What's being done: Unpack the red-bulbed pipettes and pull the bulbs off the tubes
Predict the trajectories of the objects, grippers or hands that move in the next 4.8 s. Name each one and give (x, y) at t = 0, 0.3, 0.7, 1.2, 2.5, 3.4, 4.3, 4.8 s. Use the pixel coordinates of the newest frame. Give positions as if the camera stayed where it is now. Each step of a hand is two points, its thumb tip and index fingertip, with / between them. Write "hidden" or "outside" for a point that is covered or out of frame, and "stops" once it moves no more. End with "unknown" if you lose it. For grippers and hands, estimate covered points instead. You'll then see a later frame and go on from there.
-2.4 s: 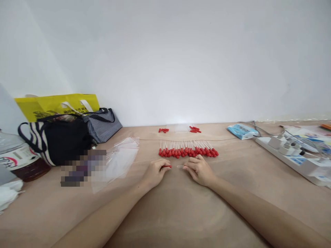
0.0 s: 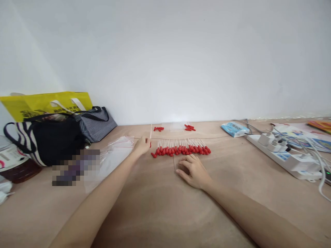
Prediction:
red rubber bulb: (151, 145) (163, 162) (166, 168) (169, 168) (168, 169) (148, 157) (147, 158) (150, 155)
clear glass pipette tube: (151, 132) (171, 163) (174, 170) (175, 169) (174, 171) (179, 161) (175, 163) (175, 163)
left hand: (151, 141)/(152, 146) (165, 163)/(164, 162) (170, 170)/(169, 169) (170, 170)/(174, 166) (167, 172)/(169, 175) (153, 158)/(154, 156) (148, 153)/(148, 152) (151, 150)/(150, 150)
right hand: (178, 172)/(178, 167) (180, 168)/(179, 150) (176, 171)/(171, 168) (178, 169)/(173, 169) (180, 171)/(176, 173) (185, 165)/(179, 161) (182, 161)/(178, 162) (181, 163)/(178, 163)

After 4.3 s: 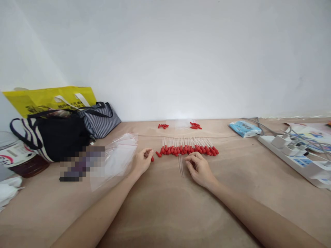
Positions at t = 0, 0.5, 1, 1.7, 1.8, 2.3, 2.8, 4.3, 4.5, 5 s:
red rubber bulb: hidden (162, 151) (157, 148) (177, 169) (177, 169) (179, 171) (178, 172) (154, 153) stops
clear glass pipette tube: hidden (162, 142) (159, 140) (186, 170) (186, 169) (185, 172) (184, 173) (183, 163) stops
left hand: (153, 152)/(153, 151) (156, 149)/(155, 148) (159, 147)/(158, 151) (175, 171)/(175, 168) (177, 172)/(178, 165) (178, 172)/(180, 171) (176, 172)/(177, 175) (153, 154)/(152, 151) (152, 153)/(152, 151) (167, 145)/(163, 150)
right hand: (188, 162)/(184, 162) (188, 163)/(184, 163) (190, 164)/(185, 163) (185, 172)/(181, 167) (185, 171)/(181, 168) (185, 173)/(182, 172) (187, 173)/(183, 174) (179, 174)/(179, 165) (182, 171)/(182, 166) (192, 165)/(190, 165)

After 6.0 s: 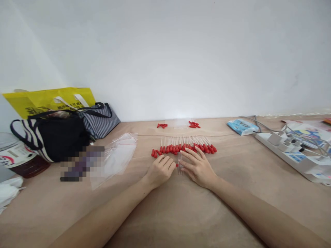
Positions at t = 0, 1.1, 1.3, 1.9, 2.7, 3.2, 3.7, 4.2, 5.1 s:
red rubber bulb: (176, 165) (177, 169) (177, 170) (164, 163) (152, 151) (151, 152) hidden hidden hidden
clear glass pipette tube: (182, 166) (183, 169) (182, 171) (190, 160) (184, 162) (183, 164) (183, 164) hidden hidden
red rubber bulb: hidden hidden hidden hidden hidden hidden (166, 151) (168, 156) (177, 166)
clear glass pipette tube: hidden hidden hidden hidden hidden hidden (165, 141) (177, 149) (183, 166)
left hand: (175, 165)/(173, 167) (177, 170)/(178, 169) (177, 170)/(178, 170) (167, 165)/(170, 165) (153, 151)/(152, 151) (154, 151)/(152, 149) (169, 152)/(170, 149) (165, 160)/(167, 155) (177, 167)/(180, 165)
right hand: (182, 169)/(178, 163) (184, 171)/(181, 170) (184, 171)/(182, 171) (192, 163)/(188, 163) (187, 166)/(184, 163) (186, 167)/(183, 163) (187, 166)/(183, 157) (190, 162)/(190, 147) (185, 168)/(181, 166)

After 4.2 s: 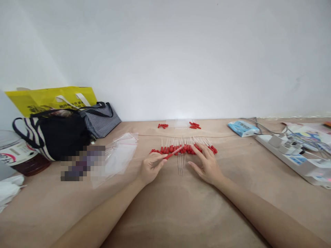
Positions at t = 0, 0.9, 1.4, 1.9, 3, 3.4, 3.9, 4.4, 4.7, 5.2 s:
red rubber bulb: (169, 156) (177, 167) (179, 169) (178, 169) (151, 151) (149, 150) (144, 144) stops
clear glass pipette tube: (178, 149) (183, 166) (184, 169) (184, 169) (188, 161) (187, 164) (187, 165) (187, 165) hidden hidden
red rubber bulb: hidden hidden hidden hidden hidden hidden (166, 149) (166, 147) (176, 164) (177, 168)
clear glass pipette tube: hidden hidden hidden hidden hidden hidden (167, 141) (168, 140) (186, 162) (185, 169)
left hand: (165, 160)/(168, 156) (177, 167)/(181, 165) (177, 169)/(180, 170) (173, 168)/(178, 171) (156, 149)/(155, 147) (154, 148)/(154, 146) (171, 150)/(167, 149) (166, 150)/(165, 152) (173, 168)/(173, 167) (180, 172)/(181, 164)
right hand: (191, 163)/(190, 147) (185, 168)/(181, 166) (185, 171)/(180, 170) (187, 170)/(181, 169) (191, 163)/(187, 162) (187, 165)/(185, 162) (191, 162)/(189, 161) (193, 161)/(189, 155) (187, 167)/(184, 155) (184, 171)/(181, 168)

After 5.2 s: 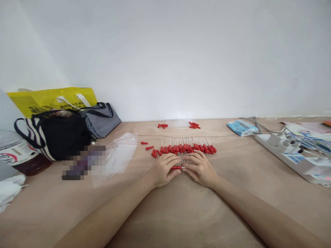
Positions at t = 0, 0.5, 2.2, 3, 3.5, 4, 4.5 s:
red rubber bulb: (177, 167) (179, 170) (148, 147) hidden hidden hidden hidden
red rubber bulb: hidden hidden (162, 149) (160, 145) (175, 165) (177, 165) (178, 169)
clear glass pipette tube: hidden hidden (161, 141) (165, 140) (183, 164) (183, 166) (184, 170)
left hand: (179, 171)/(181, 163) (177, 170)/(179, 172) (156, 146)/(153, 148) (163, 142)/(160, 147) (177, 165)/(174, 167) (179, 167)/(181, 164) (178, 170)/(179, 172)
right hand: (184, 170)/(180, 167) (185, 170)/(182, 171) (191, 162)/(185, 162) (191, 161)/(185, 154) (187, 167)/(183, 155) (185, 167)/(182, 165) (186, 170)/(183, 170)

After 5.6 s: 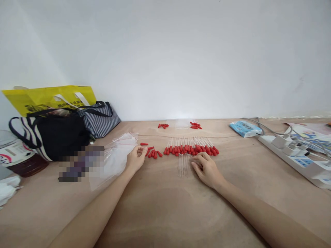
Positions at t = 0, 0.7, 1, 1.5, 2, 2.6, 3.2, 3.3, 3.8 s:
red rubber bulb: (141, 151) (147, 154) stops
red rubber bulb: (168, 151) (170, 148) (173, 143) (175, 166) (177, 169) (178, 171) (140, 148) (139, 147) (139, 150)
clear glass pipette tube: (170, 142) (172, 140) (181, 139) (185, 165) (184, 169) (184, 171) (195, 159) (194, 161) (191, 165)
left hand: (148, 148)/(145, 151) (181, 154)/(178, 149) (175, 144)/(175, 144) (172, 170)/(173, 168) (178, 170)/(181, 169) (175, 171)/(179, 172) (143, 150)/(144, 145) (141, 149)/(141, 145) (144, 150)/(143, 150)
right hand: (194, 163)/(192, 161) (193, 163)/(190, 162) (196, 160)/(193, 159) (188, 171)/(184, 162) (186, 172)/(182, 168) (187, 173)/(184, 174) (200, 161)/(195, 157) (201, 161)/(196, 159) (194, 166)/(191, 163)

